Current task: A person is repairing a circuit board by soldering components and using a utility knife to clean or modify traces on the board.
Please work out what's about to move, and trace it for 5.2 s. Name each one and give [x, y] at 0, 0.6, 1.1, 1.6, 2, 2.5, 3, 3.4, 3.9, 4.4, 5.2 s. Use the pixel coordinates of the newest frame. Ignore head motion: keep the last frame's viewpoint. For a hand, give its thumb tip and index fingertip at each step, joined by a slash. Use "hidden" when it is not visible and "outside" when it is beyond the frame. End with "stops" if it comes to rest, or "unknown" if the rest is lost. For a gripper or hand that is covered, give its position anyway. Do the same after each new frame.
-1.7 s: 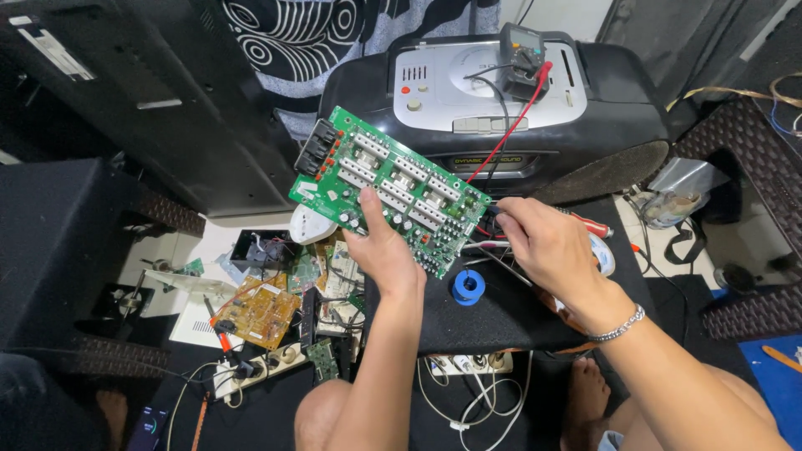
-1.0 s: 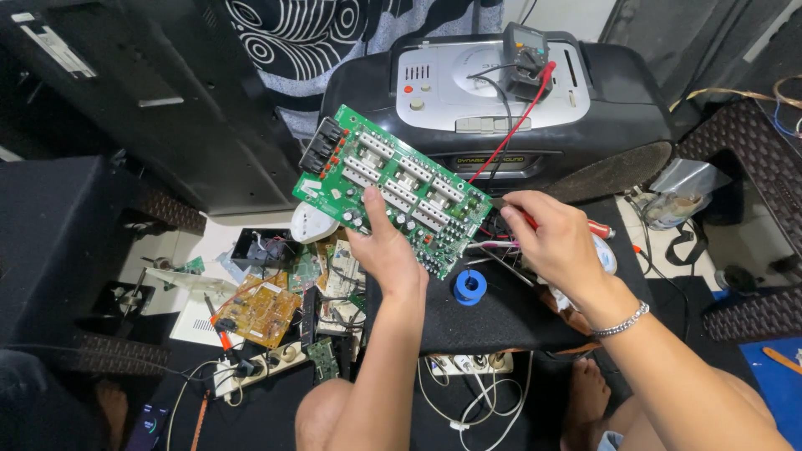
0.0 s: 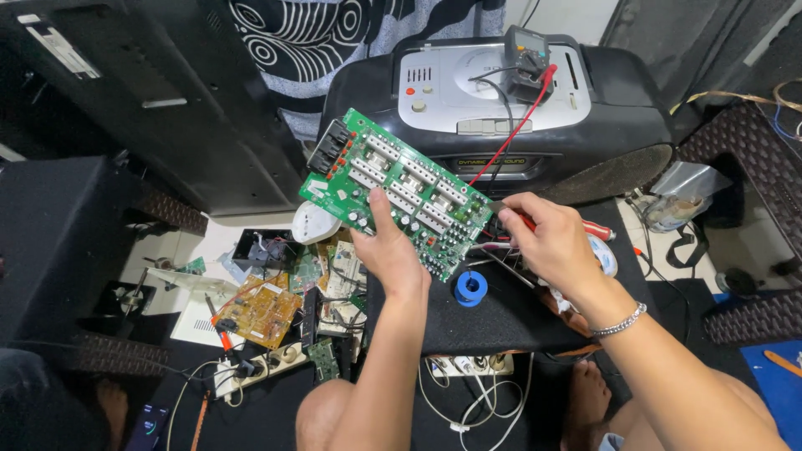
red utility knife: [531, 224] [531, 227] [531, 226] [533, 226] [530, 231] [527, 231] [526, 234] [526, 233] [530, 273] [520, 233] hidden
left hand: [386, 179]/[366, 190] [378, 173]/[357, 186] [385, 175]/[365, 188] [388, 175]/[367, 185] [380, 175]/[358, 186] [366, 197]/[364, 188] [368, 197]/[370, 187] [365, 198]/[366, 189] [364, 198]/[364, 190] [379, 177]/[360, 191] [380, 177]/[363, 190]

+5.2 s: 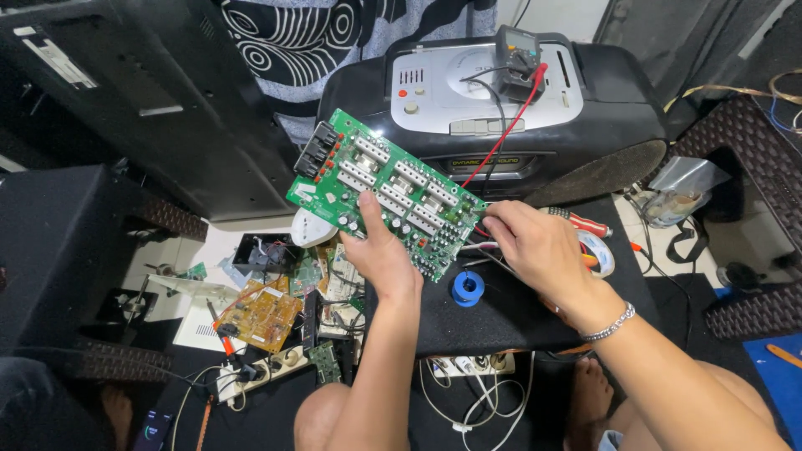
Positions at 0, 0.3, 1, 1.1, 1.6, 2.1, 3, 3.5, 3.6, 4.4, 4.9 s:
red utility knife: hidden hidden hidden hidden hidden [513, 233] [517, 233] [520, 233] [526, 232] [582, 225] [584, 223]
left hand: [373, 179]/[358, 192] [374, 182]/[360, 194] [373, 180]/[355, 191] [370, 182]/[355, 192] [375, 181]/[359, 193] [374, 183]/[358, 193] [377, 182]/[360, 192] [373, 183]/[358, 190] [374, 181]/[359, 190] [384, 178]/[361, 188] [392, 179]/[366, 184]
right hand: [491, 220]/[488, 215] [493, 220]/[489, 217] [494, 221]/[492, 219] [496, 221]/[494, 218] [494, 220]/[489, 221] [495, 222]/[493, 219] [498, 219]/[495, 217] [497, 219]/[494, 216] [498, 216]/[496, 213] [505, 221]/[504, 221] [507, 228]/[512, 229]

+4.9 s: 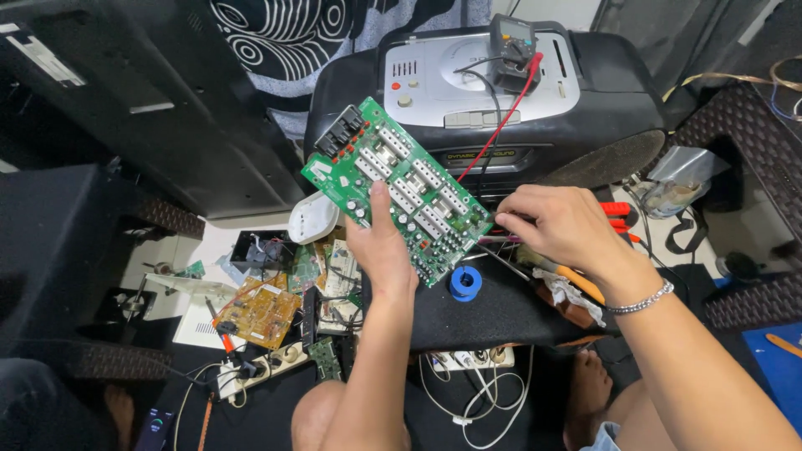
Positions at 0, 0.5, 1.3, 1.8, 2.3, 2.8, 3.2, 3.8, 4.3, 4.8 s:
green circuit board: [397, 190] [401, 191] [396, 194] [397, 194] [393, 195] [385, 191] [383, 191] [360, 190] [352, 194] [348, 194]
red utility knife: [581, 212] [589, 208] [586, 212] [585, 212] [586, 218] [577, 237] [550, 252] [519, 268] [476, 269] [476, 269]
white toothbrush: [499, 238] [499, 238] [499, 238] [499, 238] [499, 238] [499, 238] [499, 238] [499, 238] [473, 236] [455, 206]
left hand: [385, 171]/[360, 177] [392, 171]/[366, 175] [385, 168]/[362, 178] [386, 167]/[358, 178] [369, 189]/[362, 179] [358, 190]/[351, 180] [356, 190]/[355, 184] [335, 198]/[340, 193] [324, 200]/[329, 196] [318, 199]/[328, 200]
right hand: [504, 219]/[509, 220] [503, 224]/[514, 228] [497, 220]/[508, 224] [496, 223]/[507, 225] [502, 208]/[507, 208] [491, 218]/[493, 219] [486, 225]/[486, 225] [489, 221]/[485, 217] [494, 240]/[495, 233] [506, 207]/[496, 198]

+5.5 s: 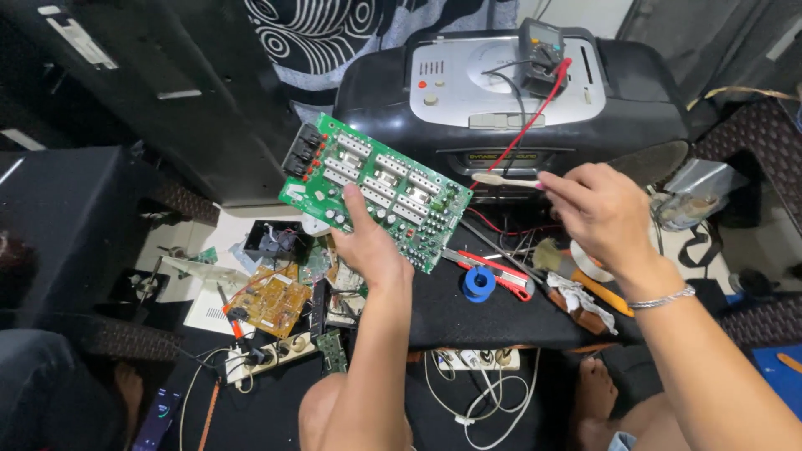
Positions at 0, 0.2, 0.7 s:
white toothbrush: [526, 183] [516, 200] [512, 208]
right hand: [550, 190]/[541, 180] [536, 202]/[527, 193] [529, 207]/[522, 200]

